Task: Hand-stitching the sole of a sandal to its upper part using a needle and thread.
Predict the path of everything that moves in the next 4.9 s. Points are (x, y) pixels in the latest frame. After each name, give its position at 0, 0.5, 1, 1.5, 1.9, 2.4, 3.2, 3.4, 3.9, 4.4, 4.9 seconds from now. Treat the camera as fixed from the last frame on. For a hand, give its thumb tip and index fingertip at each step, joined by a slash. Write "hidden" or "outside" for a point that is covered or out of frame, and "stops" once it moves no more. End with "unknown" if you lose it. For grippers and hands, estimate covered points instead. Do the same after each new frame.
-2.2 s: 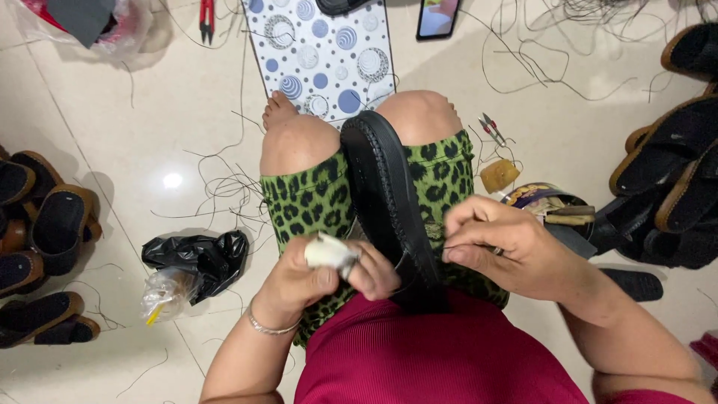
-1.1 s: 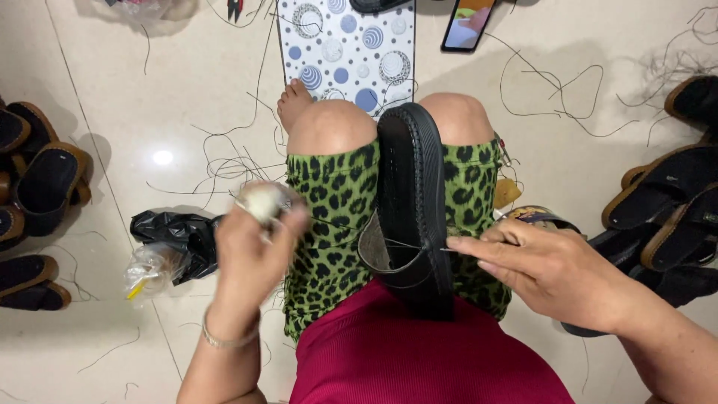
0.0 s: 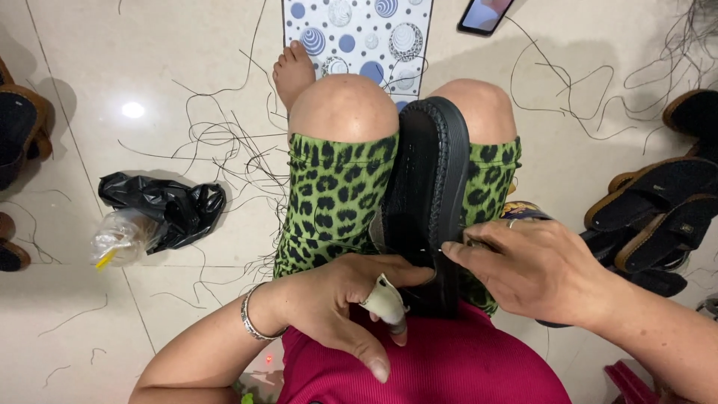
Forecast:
black slide sandal: (424, 204) (431, 207) (433, 206) (431, 208) (425, 209) (415, 199) (437, 215) (435, 211) (428, 216) stops
wooden-handled stitching awl: (466, 245) (475, 246) (518, 245) (487, 245) (482, 251) (439, 243) (540, 267) (534, 256) (504, 277) (485, 264) (520, 218)
black stitching thread: (413, 254) (412, 250) (400, 247) (432, 252) hidden hidden (463, 255) (462, 252) (439, 247) (416, 241) (414, 224)
left hand: (379, 377)/(385, 343) (381, 370)/(388, 342) (266, 222)/(261, 215) (407, 271)/(416, 264) (413, 281)/(408, 284) (400, 283)/(403, 283) (421, 257)/(436, 234) (418, 242)/(424, 205) (398, 231)/(391, 206) (373, 227)/(392, 205) (333, 198)/(333, 175)
right hand: (473, 257)/(452, 246) (500, 263)/(462, 245) (542, 273)/(507, 250) (502, 263)/(462, 244) (500, 265)/(453, 245) (459, 245)/(459, 249) (561, 284)/(517, 242) (514, 276)/(499, 252) (473, 286)/(467, 297) (470, 237)/(475, 245) (507, 204)/(513, 210)

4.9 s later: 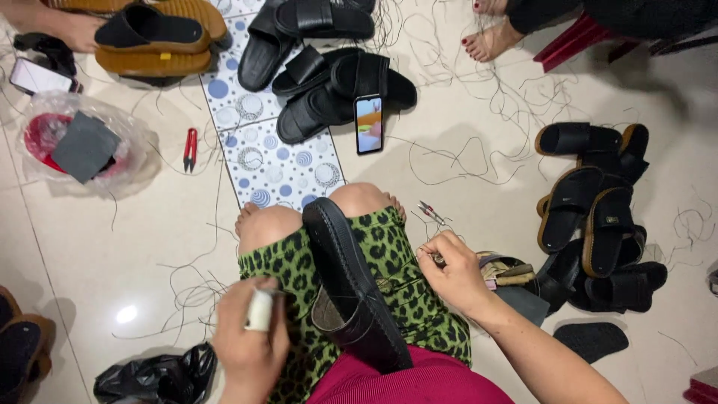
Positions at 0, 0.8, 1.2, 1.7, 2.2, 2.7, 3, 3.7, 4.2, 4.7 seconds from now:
black slide sandal: (350, 286) (353, 267) (352, 262) (358, 269) (358, 269) (354, 264) (359, 265) (339, 269) stops
wooden-handled stitching awl: (438, 259) (435, 247) (446, 243) (395, 276) (396, 274) (393, 274) (400, 272) hidden hidden (425, 254)
black stitching thread: (353, 294) hidden hidden hidden hidden hidden hidden (358, 306) (336, 296) hidden
left hand: (281, 297)/(273, 278) (314, 288)/(308, 268) (317, 286)/(308, 273) (317, 284)/(307, 279) (317, 280)/(310, 282) (316, 280)/(309, 277) (318, 291)/(309, 290) (260, 283)/(283, 294) (249, 286)/(258, 293) (265, 316)/(282, 311)
right hand: (424, 252)/(429, 255) (427, 243)/(429, 249) (430, 239)/(424, 228) (383, 281)/(377, 258) (380, 279)/(377, 260) (380, 277)/(376, 260) (386, 276)/(382, 257) (397, 320)/(394, 317) (395, 232)/(409, 268) (395, 261)/(390, 262)

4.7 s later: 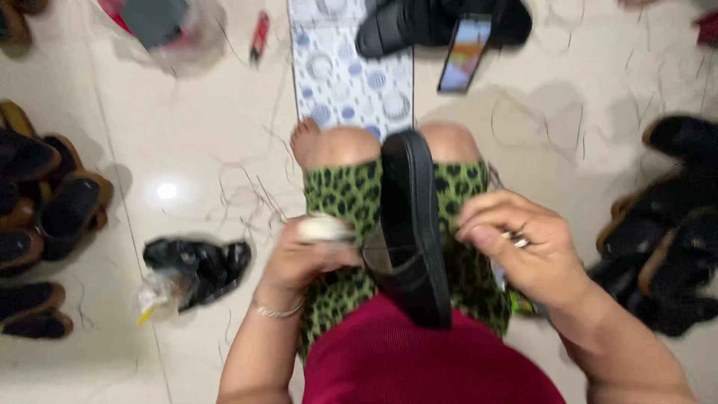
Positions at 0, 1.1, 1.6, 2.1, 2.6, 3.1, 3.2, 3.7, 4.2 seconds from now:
black slide sandal: (411, 229) (417, 230) (412, 225) (407, 236) (409, 240) stops
wooden-handled stitching awl: (515, 238) (469, 248) (460, 241) (415, 249) (428, 254) (423, 251) (420, 254) (423, 252) (425, 252)
left hand: (327, 250)/(343, 250) (418, 282)/(397, 273) (419, 274)/(400, 278) (409, 273)/(398, 268) (390, 256)/(390, 238) (398, 259)/(391, 249) (397, 260)/(389, 252) (401, 264)/(392, 243) (394, 258)/(390, 251)
right hand: (477, 235)/(469, 234) (484, 266)/(444, 244) (482, 262)/(439, 231) (426, 260)/(439, 248) (435, 252)/(444, 245) stops

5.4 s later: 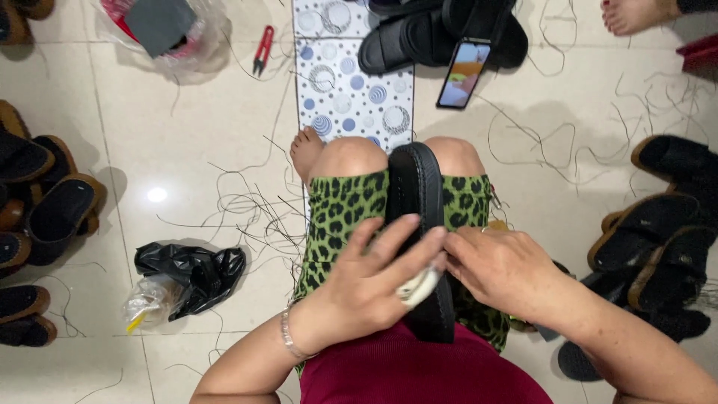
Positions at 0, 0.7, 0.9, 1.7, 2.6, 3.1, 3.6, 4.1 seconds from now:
wooden-handled stitching awl: hidden (445, 253) (447, 253) (463, 259) (465, 252) (467, 248) (475, 246) (495, 237)
black stitching thread: hidden (417, 251) (415, 255) (429, 254) (429, 249) (429, 246) (431, 241) (436, 236)
left hand: (420, 268)/(436, 255) (407, 299)/(414, 285) (407, 253)/(407, 236) (411, 246)/(418, 223) (397, 245)/(400, 212) (412, 233)/(410, 201) (419, 232)/(416, 200) (405, 233)/(397, 204)
right hand: (449, 260)/(448, 248) (449, 257)/(446, 242) (450, 256)/(445, 241) (445, 266)/(441, 249) (439, 252)/(441, 249) (442, 245)/(445, 251) (445, 243)/(444, 246) (468, 240)/(466, 247)

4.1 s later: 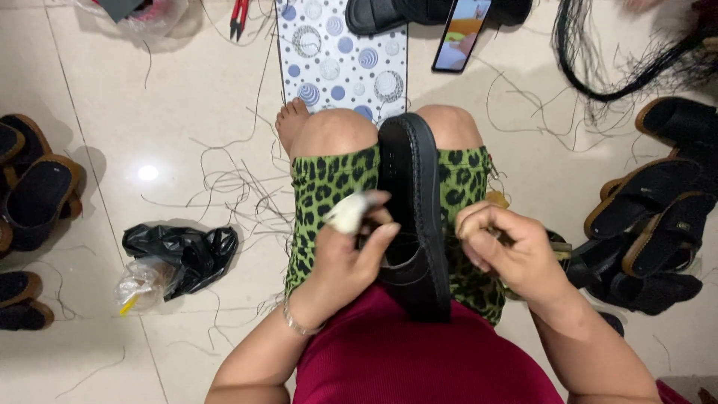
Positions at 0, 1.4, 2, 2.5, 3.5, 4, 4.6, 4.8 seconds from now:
black slide sandal: (413, 215) (399, 237) (415, 242) (392, 243) (388, 255) (378, 244) stops
wooden-handled stitching awl: (496, 236) (490, 288) (491, 271) (490, 279) (436, 257) (419, 247) stops
black stitching thread: (432, 236) (433, 274) hidden hidden hidden hidden hidden hidden
left hand: (398, 233)/(389, 202) (357, 229)/(362, 243) (440, 313)/(377, 262) (392, 297)/(365, 269) (381, 308)/(364, 275) (365, 299)/(354, 286) (371, 301)/(356, 278) (377, 303)/(353, 284)
right hand: (467, 239)/(465, 245) (470, 288)/(464, 286) (482, 286)/(490, 248) (484, 288)/(477, 261) (429, 253)/(404, 243) (404, 249)/(401, 240) (416, 254)/(418, 225) (424, 253)/(410, 227)

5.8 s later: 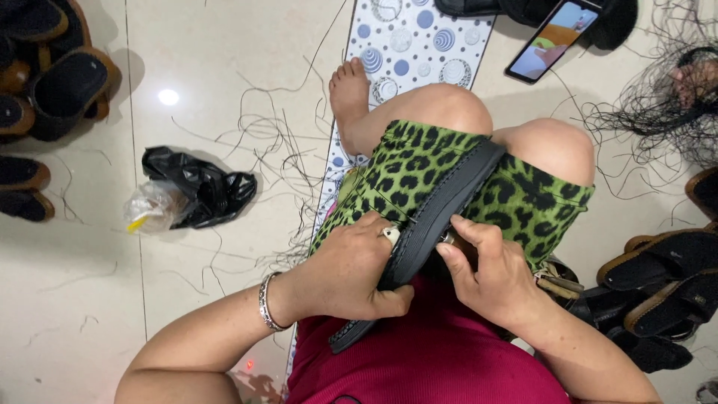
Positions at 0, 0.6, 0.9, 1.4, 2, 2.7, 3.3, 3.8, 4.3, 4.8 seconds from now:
black slide sandal: (424, 236) (413, 257) (409, 252) (407, 249) (412, 259) (422, 243) (443, 252) (425, 252) stops
wooden-handled stitching awl: (455, 242) (461, 255) (462, 252) (459, 261) (461, 264) (466, 272) (468, 282) (473, 292) (493, 296) (517, 300)
black stitching thread: hidden (407, 237) (405, 231) (392, 225) (417, 253) (446, 263) (469, 270) (446, 271) (449, 262) (463, 278)
left hand: (408, 295)/(381, 271) (410, 230)/(396, 226) (390, 240)/(387, 240) (363, 232)/(364, 229) (397, 261)/(408, 244) (412, 271)/(412, 262) (431, 296)/(440, 249) (416, 301)/(423, 204) (419, 296)/(418, 203) (417, 291)/(421, 204)
right hand: (447, 251)/(460, 221) (446, 257)/(461, 228) (445, 256)/(460, 226) (437, 264)/(461, 223) (441, 269)/(468, 227) (445, 268)/(459, 229) (464, 290)/(462, 245) (467, 305)/(474, 262) (473, 279)/(458, 263) (490, 299)/(491, 306)

